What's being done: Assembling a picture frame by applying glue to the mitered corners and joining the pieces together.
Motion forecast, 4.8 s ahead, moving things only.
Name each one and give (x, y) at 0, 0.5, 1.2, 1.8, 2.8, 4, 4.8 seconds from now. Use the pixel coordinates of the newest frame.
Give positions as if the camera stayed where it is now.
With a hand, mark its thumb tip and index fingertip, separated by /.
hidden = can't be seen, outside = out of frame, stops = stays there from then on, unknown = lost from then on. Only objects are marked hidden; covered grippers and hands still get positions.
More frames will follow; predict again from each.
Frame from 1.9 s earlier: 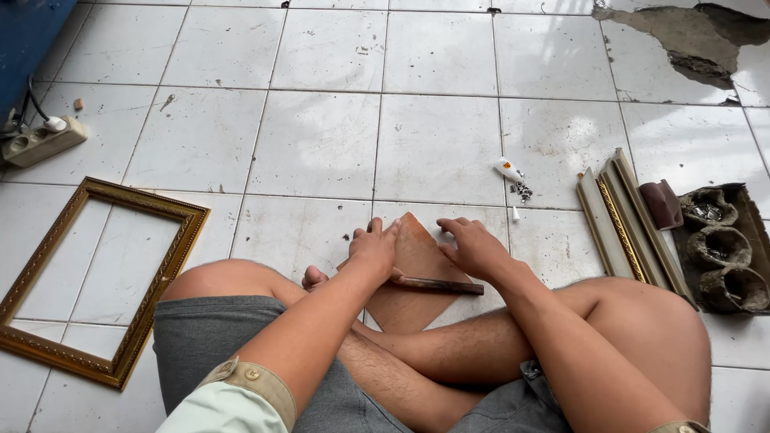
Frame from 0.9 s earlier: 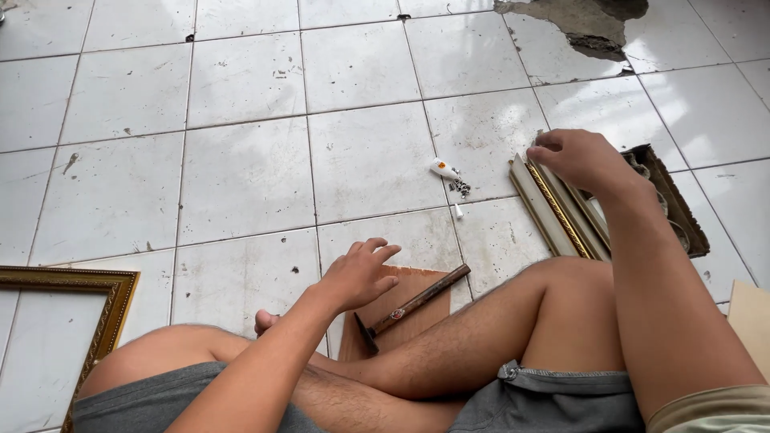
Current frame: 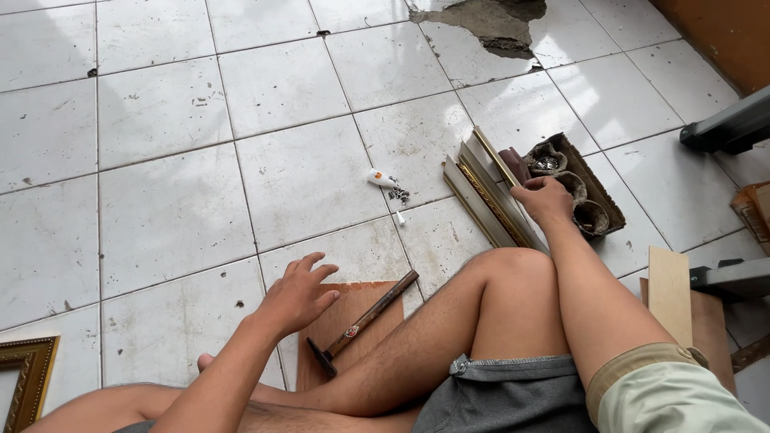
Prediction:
long gold frame molding: (514, 182) (304, 242) (268, 270) (246, 275) (245, 274) (245, 274) (253, 283)
short gold frame molding: (494, 208) (494, 208) (494, 208) (494, 208) (498, 185) (277, 205) (320, 193)
left hand: (333, 294)/(336, 270) (346, 272)/(349, 218) (297, 274)/(297, 245) (273, 278)/(285, 253) (299, 268)/(290, 239) (301, 228)/(298, 226) (320, 267)/(313, 247)
right hand: (513, 191)/(529, 188) (341, 248)/(331, 244) (356, 253)/(354, 251) (510, 166)/(508, 160) (503, 191)/(510, 185) (308, 250)/(309, 244) (331, 237)/(341, 230)

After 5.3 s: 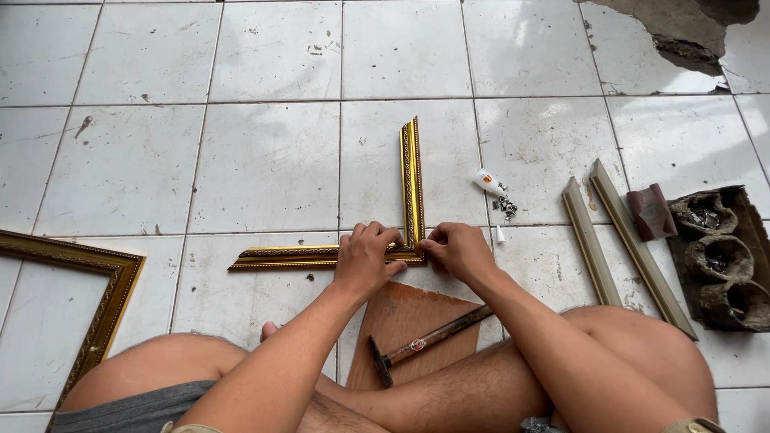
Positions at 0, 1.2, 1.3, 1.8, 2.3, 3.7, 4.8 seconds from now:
long gold frame molding: (326, 257) (318, 263) (318, 264) (317, 262) (314, 261) (314, 260) (303, 257)
short gold frame molding: (413, 189) (403, 190) (402, 189) (402, 188) (399, 185) (397, 184) (380, 177)
small white glue bottle: (488, 182) (488, 182) (488, 182) (488, 182) (488, 182) (504, 190) (471, 207)
left hand: (400, 266)/(399, 246) (402, 265)/(397, 243) (402, 265)/(399, 240) (400, 261)/(421, 238) (395, 257)/(413, 245) (396, 259)/(413, 245) (387, 249)/(401, 235)
right hand: (421, 244)/(428, 245) (419, 251)/(421, 250) (420, 252)/(423, 250) (422, 254)/(427, 254) (523, 190)/(532, 180) (504, 185)/(506, 184) (459, 219)/(458, 206)

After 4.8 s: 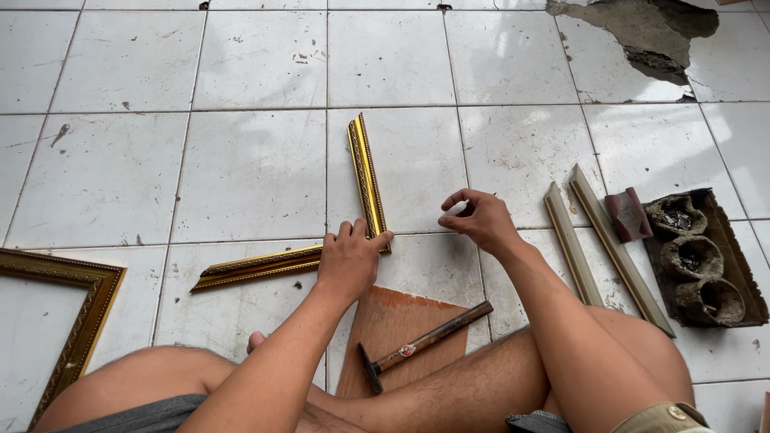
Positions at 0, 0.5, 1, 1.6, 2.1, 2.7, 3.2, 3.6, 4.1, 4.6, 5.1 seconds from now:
small white glue bottle: (457, 210) (427, 217) (417, 254) (409, 260) (408, 259) (408, 258) (408, 257) (408, 257) (439, 211) stops
right hand: (445, 222)/(444, 209) (431, 226)/(417, 215) (412, 263)/(416, 248) (410, 270)/(420, 261) (408, 269)/(420, 260) (407, 266)/(420, 260) (407, 266)/(419, 260) (409, 265)/(417, 259) (438, 220)/(439, 204) (408, 245)/(415, 235) (402, 254)/(403, 242)

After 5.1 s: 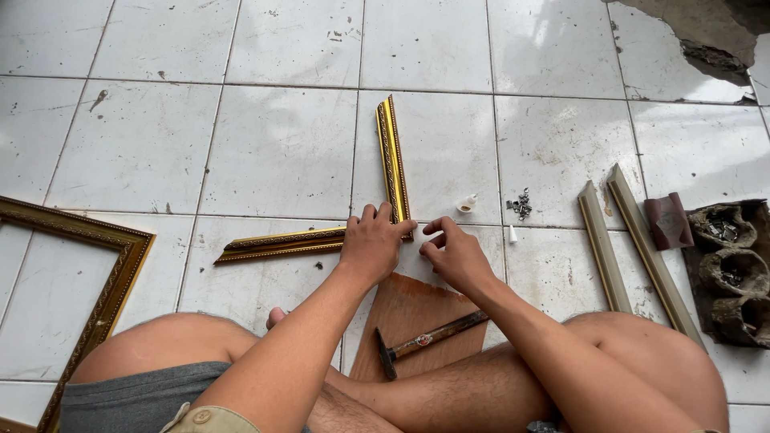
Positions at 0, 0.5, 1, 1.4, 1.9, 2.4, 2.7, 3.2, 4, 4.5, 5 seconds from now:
long gold frame molding: (314, 242) (320, 238) (324, 238) (324, 238) (320, 236) (317, 234) (318, 234) (333, 238) (321, 245) (353, 148) (383, 99)
short gold frame molding: (393, 167) (409, 173) (414, 175) (414, 175) (412, 176) (411, 176) (410, 177) (423, 176) (423, 200) (553, 176) (560, 257)
left hand: (397, 239)/(411, 230) (401, 238)/(418, 238) (406, 244)/(420, 240) (408, 242)/(423, 238) (413, 242)/(420, 247) (415, 230)/(413, 223) (382, 250)/(379, 226) (399, 248)/(397, 227) (373, 246)/(358, 248) (395, 211)/(369, 174) (412, 263)/(420, 181)
right hand: (426, 246)/(427, 234) (424, 253)/(432, 248) (442, 243)/(433, 236) (440, 245)/(438, 243) (444, 241)/(441, 239) (444, 243)/(440, 240) (444, 243)/(439, 240) (435, 216)/(431, 230) (412, 236)/(407, 238) (433, 245)/(432, 249) (419, 250)/(425, 244)

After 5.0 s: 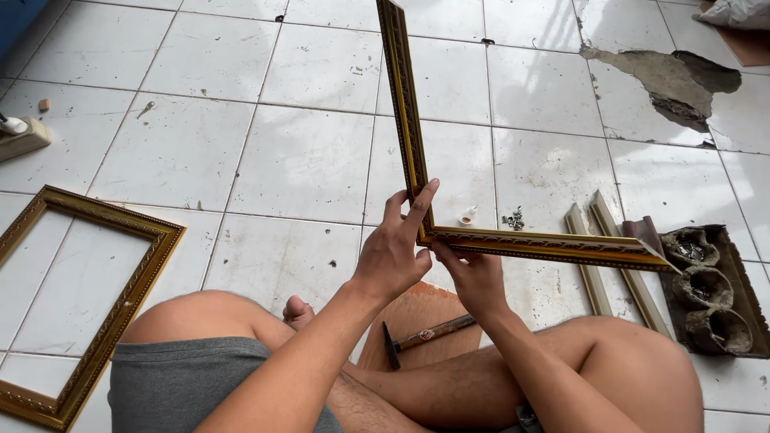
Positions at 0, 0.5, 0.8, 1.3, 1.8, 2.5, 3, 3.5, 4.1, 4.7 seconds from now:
long gold frame molding: (405, 114) (392, 114) (398, 115) (385, 115) (396, 115) (420, 123) (428, 129) stops
short gold frame molding: (547, 248) (525, 283) (514, 298) (489, 293) (472, 308) (452, 321) (453, 325) stops
small white glue bottle: (468, 216) (468, 216) (468, 216) (468, 216) (475, 217) (455, 246) (453, 245) stops
left hand: (422, 254)/(433, 181) (421, 237)/(428, 208) (426, 245)/(432, 209) (412, 243)/(417, 206) (415, 247)/(421, 214) (414, 244)/(425, 223) (412, 249)/(427, 227) stops
right hand: (428, 242)/(433, 239) (420, 245)/(420, 226) (429, 250)/(420, 228) (491, 210)/(481, 193) (469, 217)/(467, 207) (450, 256)/(444, 248) (444, 253)/(439, 245) (441, 254)/(436, 247) (440, 255)/(438, 252) (438, 251)/(439, 252)

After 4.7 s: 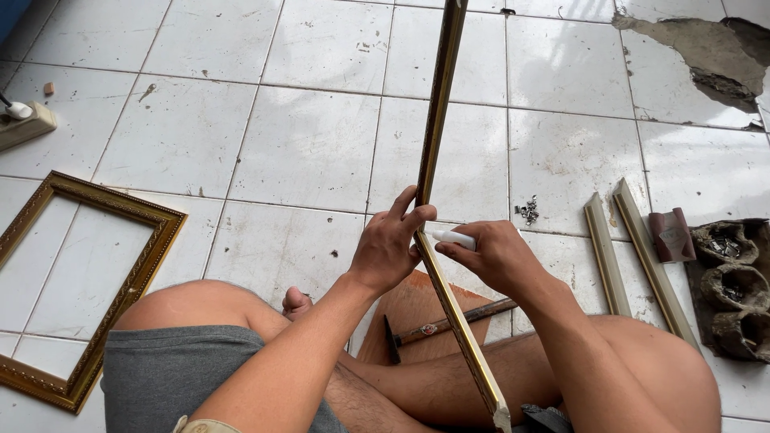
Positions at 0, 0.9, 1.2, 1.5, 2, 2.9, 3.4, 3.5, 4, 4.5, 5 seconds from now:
long gold frame molding: (438, 114) (340, 119) (336, 121) (321, 135) (311, 139) (319, 152) (330, 156) stops
short gold frame molding: (462, 327) (427, 324) (417, 329) (391, 325) (387, 327) (371, 314) stops
left hand: (414, 243)/(432, 219) (426, 240)/(411, 210) (428, 240)/(411, 209) (434, 236)/(408, 208) (435, 233)/(406, 203) (435, 227)/(396, 197) (413, 215)/(401, 201) (413, 216)/(401, 201) (419, 210)/(405, 200) (421, 208)/(405, 198) (425, 220)/(406, 197)
right hand: (444, 246)/(445, 246) (468, 241)/(460, 223) (497, 230)/(489, 199) (470, 237)/(435, 209) (468, 227)/(429, 213) (462, 215)/(439, 198) (431, 246)/(407, 215) (430, 246)/(408, 214) (436, 232)/(416, 204) stops

